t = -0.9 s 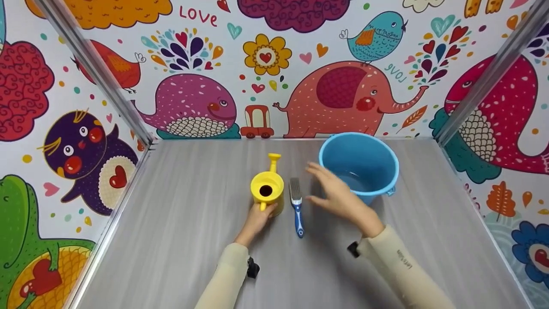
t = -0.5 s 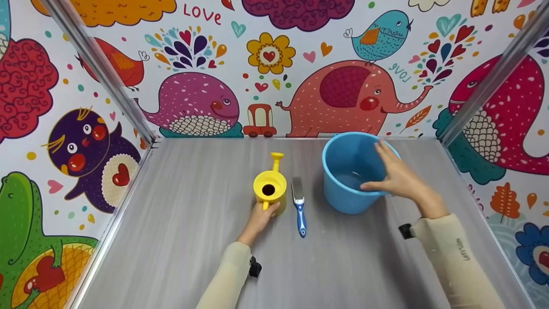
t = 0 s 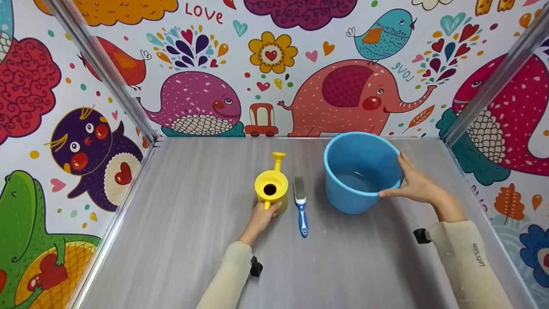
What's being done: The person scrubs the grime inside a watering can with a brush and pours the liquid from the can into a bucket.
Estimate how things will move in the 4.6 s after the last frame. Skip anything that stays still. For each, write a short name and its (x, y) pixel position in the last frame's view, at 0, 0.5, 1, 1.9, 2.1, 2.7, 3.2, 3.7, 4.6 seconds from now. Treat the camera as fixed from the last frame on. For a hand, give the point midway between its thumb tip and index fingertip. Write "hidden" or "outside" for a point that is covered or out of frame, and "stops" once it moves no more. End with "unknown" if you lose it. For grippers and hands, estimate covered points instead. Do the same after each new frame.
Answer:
yellow watering can: (271, 188) (271, 188) (272, 188) (281, 148) (289, 139) (319, 125) (331, 126) (339, 125) (343, 120)
left hand: (278, 208) (277, 210) (277, 209) (286, 177) (294, 170) (321, 158) (332, 159) (336, 161) (338, 154)

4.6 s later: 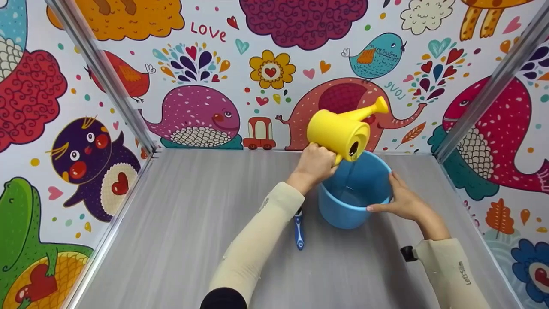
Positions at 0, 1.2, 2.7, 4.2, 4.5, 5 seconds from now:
yellow watering can: (339, 134) (346, 123) (351, 128) (282, 143) (257, 156) (238, 183)
left hand: (334, 166) (339, 154) (343, 160) (284, 160) (261, 173) (244, 200)

